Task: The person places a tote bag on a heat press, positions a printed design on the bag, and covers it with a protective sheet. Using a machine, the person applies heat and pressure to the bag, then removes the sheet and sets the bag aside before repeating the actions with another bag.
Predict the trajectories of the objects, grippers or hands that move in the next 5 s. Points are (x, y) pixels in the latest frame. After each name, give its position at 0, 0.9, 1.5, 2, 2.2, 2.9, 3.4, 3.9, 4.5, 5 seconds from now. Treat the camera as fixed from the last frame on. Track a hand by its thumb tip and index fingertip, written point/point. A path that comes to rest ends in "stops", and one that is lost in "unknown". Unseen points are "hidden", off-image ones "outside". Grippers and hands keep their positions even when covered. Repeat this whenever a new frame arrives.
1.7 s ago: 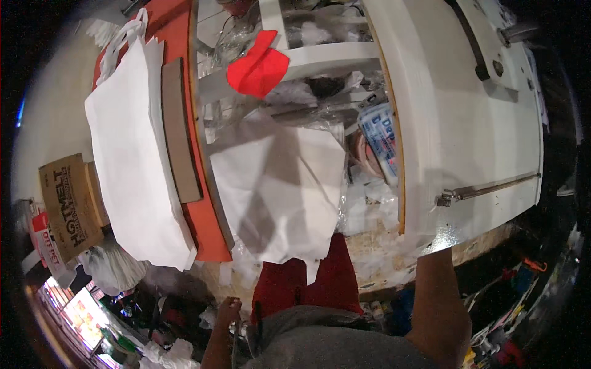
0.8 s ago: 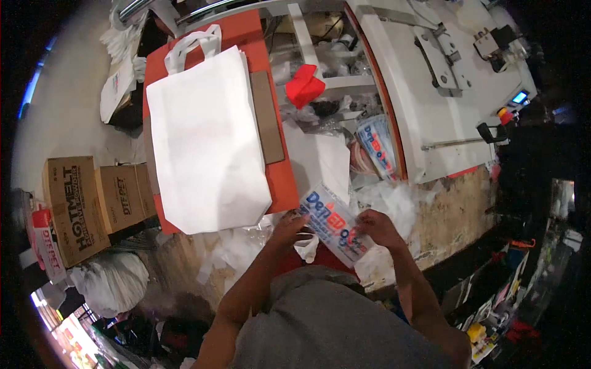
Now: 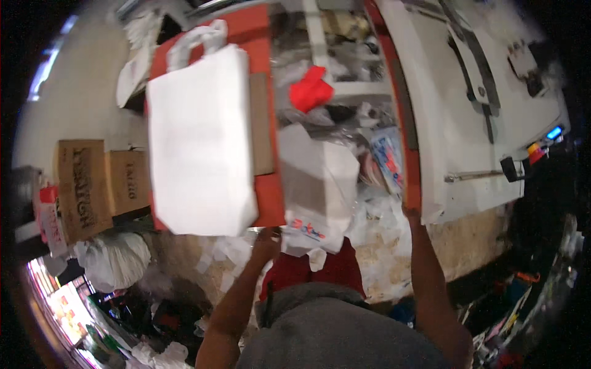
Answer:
white heat press head: (471, 101) (471, 101) (471, 101) (471, 101) (471, 101) (462, 65) (361, 48) (211, 94) (151, 123) (154, 95)
clear logo transfer film: (305, 231) (179, 142) (181, 142) (182, 141) (165, 151) (165, 151) (165, 151) hidden hidden hidden
left hand: (281, 243)/(278, 234) (160, 151)/(162, 150) (168, 174)/(158, 157) (166, 175)/(158, 158) (145, 184)/(136, 169) (196, 262)/(194, 260) (203, 256)/(202, 255) (231, 277)/(232, 276) (276, 310)/(277, 311) (269, 294)/(266, 292)
right hand: (400, 198)/(403, 192) (215, 170)/(216, 148) (219, 169)/(223, 146) (218, 168)/(223, 144) (251, 160)/(257, 143) (497, 141)/(505, 143) (418, 147)/(434, 148) (197, 198)/(203, 187) (142, 217)/(134, 200) (415, 227)/(416, 220)

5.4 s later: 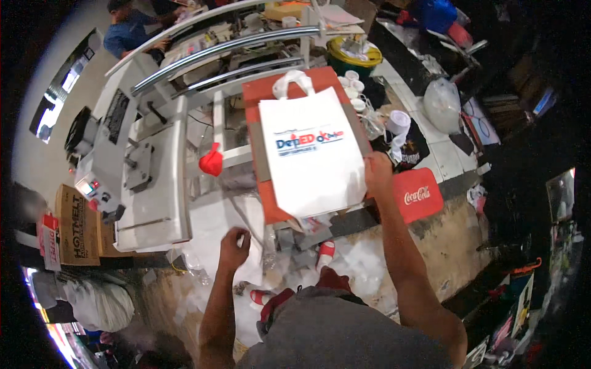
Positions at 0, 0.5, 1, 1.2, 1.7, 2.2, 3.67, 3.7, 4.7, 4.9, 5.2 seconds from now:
clear logo transfer film: (309, 140) (309, 140) (211, 115) (219, 175) hidden hidden hidden hidden hidden hidden hidden
white tote bag: (220, 231) (220, 231) (220, 231) (220, 231) (229, 240) (232, 243) (308, 149) stops
left hand: (249, 236)/(247, 234) (341, 149)/(333, 138) (174, 115)/(168, 117) (207, 216)/(203, 213) (274, 355)/(272, 357) (241, 322)/(239, 323) (274, 182)/(265, 169) (274, 182)/(264, 169) (273, 189)/(261, 178) (273, 192)/(264, 184) (265, 197)/(259, 189)
right hand: (367, 164)/(367, 158) (355, 160)/(357, 153) (357, 159)/(358, 151) (357, 163)/(359, 156) (252, 248)/(258, 241) (263, 240)/(267, 233) (351, 155)/(348, 146) (351, 154)/(347, 145) (357, 159)/(361, 150) (352, 169)/(357, 159) (372, 169)/(373, 166)

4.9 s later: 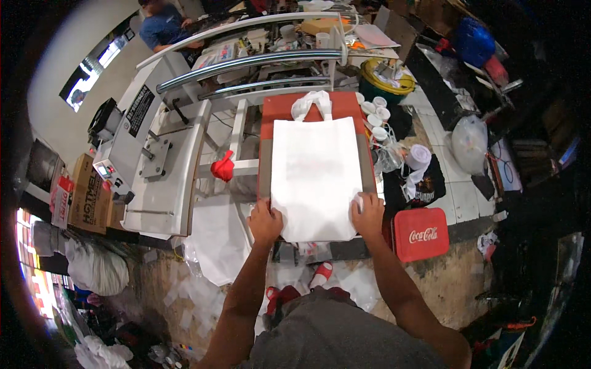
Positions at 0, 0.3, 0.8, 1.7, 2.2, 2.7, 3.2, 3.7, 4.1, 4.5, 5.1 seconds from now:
clear logo transfer film: hidden hidden hidden (315, 244) (311, 263) (314, 168) stops
left hand: (274, 211)/(267, 200) (265, 213)/(260, 205) (253, 339)/(250, 337) (250, 340)/(249, 339) (300, 275)/(297, 259) (280, 173)/(276, 170) (291, 193)/(287, 175) (291, 192)/(288, 176) (290, 192)/(286, 174) (240, 263)/(234, 252) (251, 348)/(251, 347)
right hand: (355, 203)/(362, 195) (375, 207)/(378, 204) (317, 247)/(320, 243) (327, 237)/(328, 231) (334, 248)/(332, 248) (351, 173)/(359, 160) (339, 192)/(344, 176) (340, 192)/(344, 175) (341, 191)/(346, 174) (311, 185)/(313, 175) (127, 198)/(133, 192)

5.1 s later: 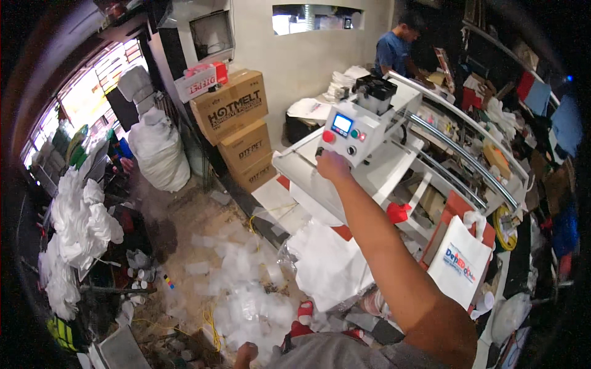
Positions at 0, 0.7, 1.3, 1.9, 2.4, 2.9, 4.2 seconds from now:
white heat press head: (356, 138) (411, 198) (469, 249) stops
clear logo transfer film: hidden (343, 174) (343, 174) (343, 174) (343, 174) (340, 170) (244, 163)
white tote bag: (328, 266) (328, 266) (328, 266) (328, 266) (328, 266) (328, 266) (357, 266)
left hand: (257, 349)/(255, 348) (262, 310)/(263, 309) (284, 297)/(283, 293) (307, 251)/(305, 250) (356, 203)/(361, 191) (330, 155)/(329, 152) (226, 180)/(220, 183)
right hand: (318, 160)/(325, 160) (388, 215)/(398, 219) (453, 264)/(455, 272) (383, 244)/(388, 239) (356, 212)/(366, 208) (355, 213)/(365, 209) (346, 269)/(363, 273)

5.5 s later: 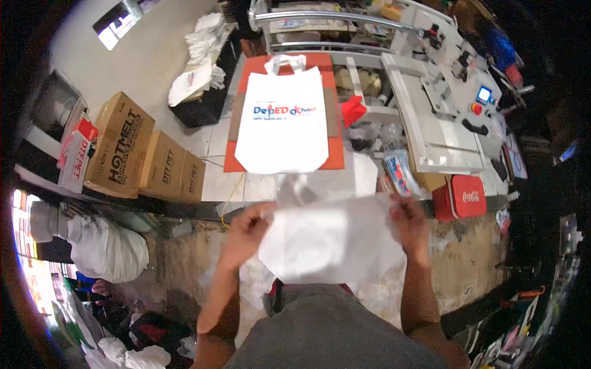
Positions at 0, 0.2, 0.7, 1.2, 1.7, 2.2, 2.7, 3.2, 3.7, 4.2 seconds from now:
white tote bag: (331, 242) (282, 111) (285, 119) stops
clear logo transfer film: hidden hidden hidden hidden hidden hidden hidden (405, 183) (309, 156) (280, 112)
left hand: (269, 219)/(271, 200) (195, 95)/(191, 77) (250, 141)/(250, 127) (247, 142)/(244, 126) (207, 183)/(199, 179) (251, 289)/(245, 289) (283, 272)/(277, 271) (295, 250)/(294, 245) (275, 164)/(275, 162) (251, 113)/(249, 111)
right hand: (387, 207)/(387, 199) (391, 81)/(393, 78) (323, 137)/(322, 127) (323, 135)/(322, 127) (384, 182)/(387, 181) (413, 212)/(415, 212) (425, 216)/(426, 216) (417, 197)/(418, 197) (347, 140)/(349, 139) (304, 123)/(310, 107)

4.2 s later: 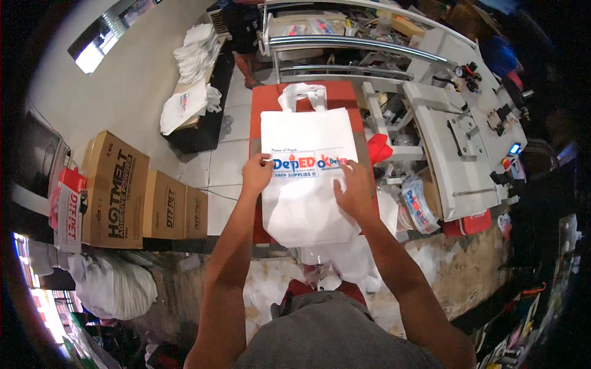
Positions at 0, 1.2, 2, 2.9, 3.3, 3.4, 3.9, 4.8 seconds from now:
white heat press head: (471, 143) (471, 143) (471, 143) (471, 143) (471, 143) (471, 143) (466, 134) (349, 150)
left hand: (271, 163)/(267, 159) (287, 191)/(279, 172) (287, 191)/(277, 170) (276, 191)/(266, 172) (208, 251)/(199, 245) (219, 270)/(212, 265) (248, 298)/(248, 299) (309, 322)/(306, 323)
right hand: (339, 182)/(345, 164) (334, 190)/(339, 171) (335, 190)/(342, 168) (338, 189)/(345, 169) (461, 183)/(467, 178) (488, 178)/(496, 176) (479, 173)/(483, 175) (348, 195)/(352, 187)

